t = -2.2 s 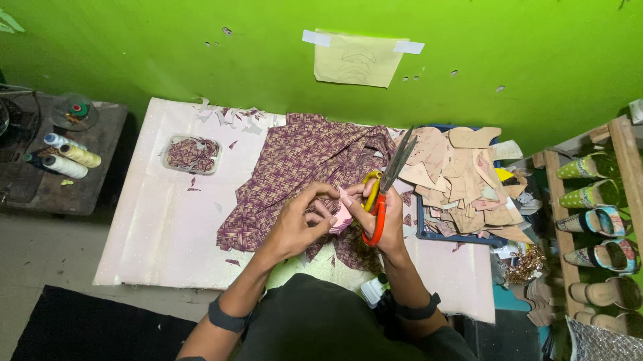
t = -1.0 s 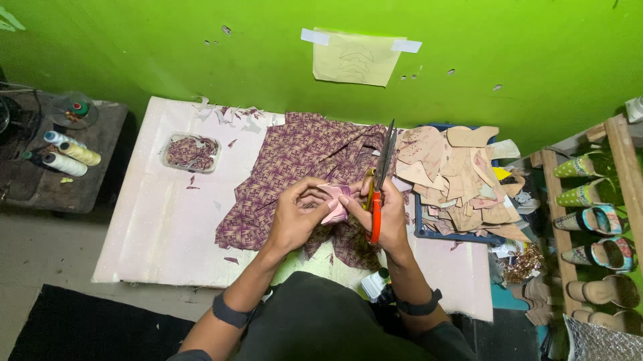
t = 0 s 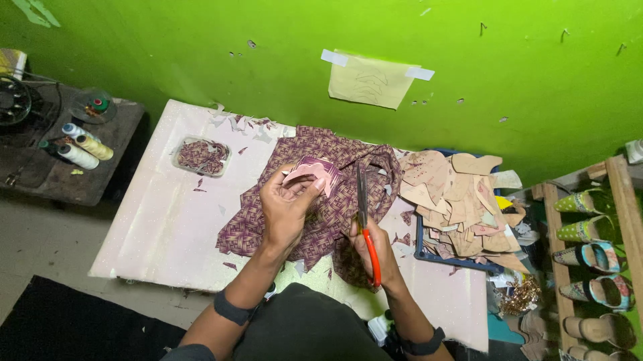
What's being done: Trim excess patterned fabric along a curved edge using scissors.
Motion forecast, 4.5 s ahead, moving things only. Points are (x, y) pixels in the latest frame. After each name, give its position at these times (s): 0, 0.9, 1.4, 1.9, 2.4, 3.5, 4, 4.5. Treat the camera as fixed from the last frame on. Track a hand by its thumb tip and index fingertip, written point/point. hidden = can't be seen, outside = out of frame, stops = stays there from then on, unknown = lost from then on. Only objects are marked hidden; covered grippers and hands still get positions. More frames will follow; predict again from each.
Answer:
scissors with red and yellow handles: (364, 223) (346, 228) (345, 228) (348, 228) (351, 225) (353, 229) stops
small pink curved template: (312, 175) (314, 176) (315, 175) (315, 172) (324, 178) (326, 182) (328, 186) (329, 187)
small purple patterned fabric piece: (318, 167) (320, 166) (320, 166) (319, 163) (328, 169) (330, 172) (333, 176) (335, 178)
left hand: (321, 184)/(313, 169) (326, 184)/(316, 170) (326, 184)/(317, 171) (325, 183)/(317, 170) (333, 188)/(325, 172) (329, 194)/(320, 173) (331, 198)/(324, 176) (331, 198)/(325, 180)
right hand: (358, 235)/(355, 235) (344, 241)/(341, 242) (345, 242)/(343, 242) (344, 243)/(346, 245) (348, 242)/(344, 240) (352, 247)/(349, 244) (354, 249)/(353, 245) (355, 251)/(360, 246)

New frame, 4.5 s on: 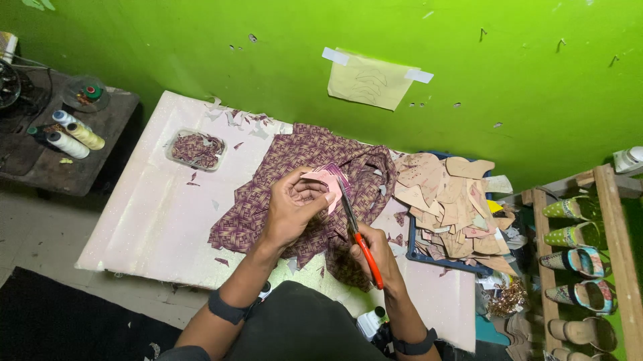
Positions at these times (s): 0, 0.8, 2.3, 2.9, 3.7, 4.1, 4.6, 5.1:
scissors with red and yellow handles: (355, 230) (353, 231) (381, 218) (384, 212) (349, 236) (349, 236) (355, 238) (355, 238)
small pink curved template: (330, 186) (326, 192) (339, 210) (335, 209) (332, 201) stops
small purple patterned fabric piece: (337, 176) (334, 182) (346, 202) (343, 203) (339, 191) stops
left hand: (332, 196)/(326, 178) (328, 192)/(328, 185) (340, 212)/(342, 205) (334, 211)/(333, 206) (331, 202)/(330, 194) (333, 203)/(332, 196) (331, 204)/(325, 185) (333, 206)/(325, 193)
right hand: (353, 250)/(356, 246) (346, 254)/(361, 245) (356, 226)/(366, 225) (351, 221)/(365, 220) (351, 252)/(342, 251) (352, 250)/(341, 254) (354, 256)/(356, 256) (349, 255)/(356, 253)

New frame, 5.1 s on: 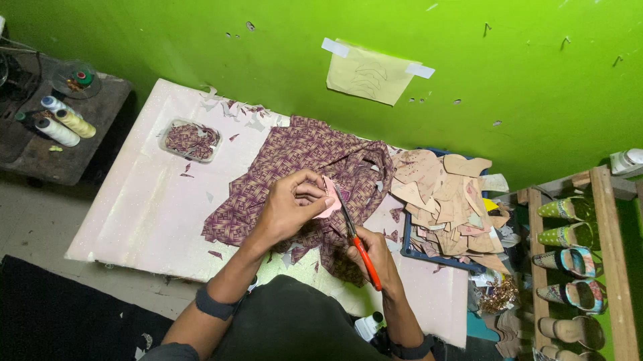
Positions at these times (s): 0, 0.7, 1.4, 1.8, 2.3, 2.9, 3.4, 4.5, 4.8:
right hand: (346, 250)/(352, 248) (349, 252)/(345, 245) (347, 251)/(343, 242) (346, 248)/(341, 243) (345, 247)/(334, 239) (342, 246)/(339, 248) (348, 250)/(339, 244) (355, 253)/(347, 246) (353, 254)/(350, 251)

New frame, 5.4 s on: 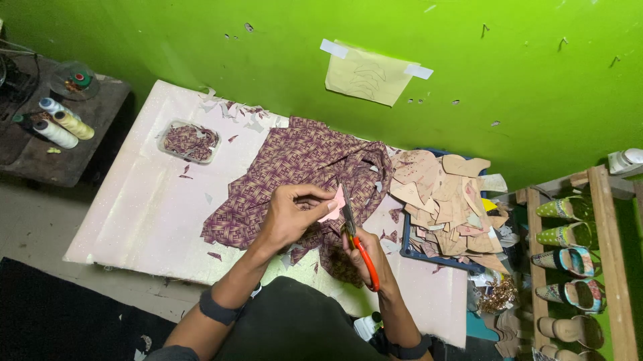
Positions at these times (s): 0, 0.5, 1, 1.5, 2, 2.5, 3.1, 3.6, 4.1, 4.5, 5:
scissors with red and yellow handles: (353, 233) (352, 232) (352, 232) (358, 230) (327, 251) (310, 266) (306, 256) stops
small pink curved template: (338, 204) (340, 203) (342, 207) (341, 205) (275, 221) (250, 233) (100, 261) (70, 216) (145, 142) (168, 151) (195, 162)
small purple patterned fabric piece: hidden hidden hidden hidden hidden hidden (100, 249) (65, 214) (142, 139) (154, 116) hidden
left hand: (332, 204)/(333, 194) (337, 206)/(337, 192) (338, 207)/(340, 194) (336, 207)/(338, 190) (275, 222)/(276, 214) (249, 236)/(247, 229) (92, 259)/(92, 254) (61, 211)/(60, 210) (135, 139)/(135, 141) (146, 112)/(148, 117) (138, 134)/(145, 144)
right hand: (356, 255)/(350, 251) (353, 253)/(348, 253) (355, 255)/(345, 248) (355, 254)/(353, 251) (334, 258)/(343, 245) (312, 267)/(317, 258) (105, 261)/(114, 253) (68, 222)/(80, 214) (144, 141)/(147, 146) (168, 113)/(178, 116) (190, 166)/(198, 161)

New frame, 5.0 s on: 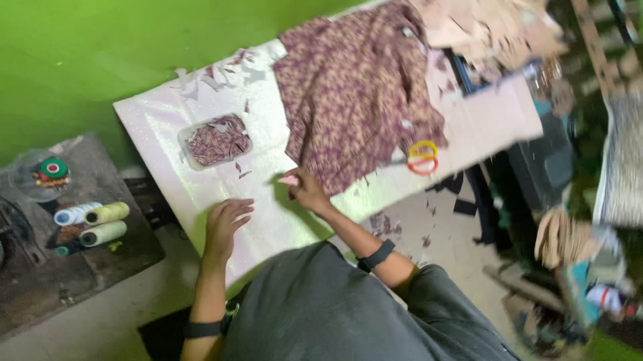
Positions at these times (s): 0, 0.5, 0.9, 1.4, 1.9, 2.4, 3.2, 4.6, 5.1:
small pink curved template: (289, 180) (376, 243) (397, 259) (426, 242) hidden hidden hidden hidden hidden
large purple patterned cloth: (354, 92) (354, 92) (354, 92) (365, 106) (370, 97) (348, 93) (351, 83) (364, 71) (352, 81)
left hand: (233, 201)/(245, 203) (304, 211)/(296, 196) (320, 199)/(318, 194) (357, 204)/(359, 204) (398, 198)/(406, 197) (352, 148)/(353, 153) (357, 121)/(362, 115) (356, 84)/(370, 76) (406, 92)/(408, 91)
right hand: (291, 187)/(289, 176) (371, 244)/(373, 237) (391, 262)/(394, 255) (416, 244)/(420, 237) (393, 184)/(388, 189) (434, 107)/(438, 113) (451, 85)/(454, 90) (413, 82)/(432, 75) (423, 87)/(441, 74)

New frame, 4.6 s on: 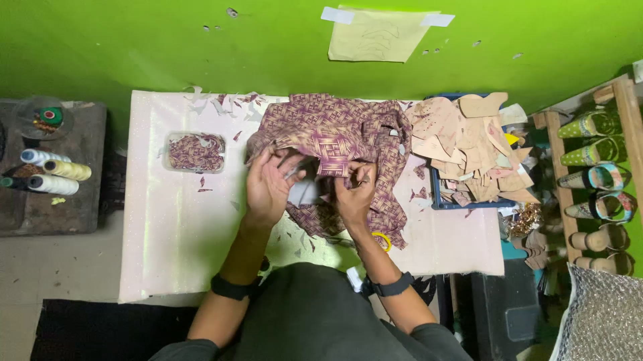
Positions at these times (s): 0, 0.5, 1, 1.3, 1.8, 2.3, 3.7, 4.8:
small pink curved template: hidden hidden (363, 184) (345, 187) (330, 195) (322, 195) (309, 189) (318, 192)
large purple patterned cloth: (334, 150) (323, 154) (321, 153) (320, 151) (322, 151) (322, 150) (323, 153) (321, 157)
left hand: (266, 151)/(285, 150) (323, 178)/(330, 179) (310, 181)/(319, 177) (300, 177)/(316, 176) (299, 181)/(315, 181) (298, 183)/(309, 184) (303, 190)/(295, 176) (311, 192)/(309, 181)
right hand: (338, 173)/(354, 174) (338, 181)/(356, 177) (362, 183)/(358, 180) (350, 194)/(344, 171) (335, 189)/(338, 181) (316, 192)/(320, 183) (325, 196)/(330, 201) (331, 186)/(338, 188)

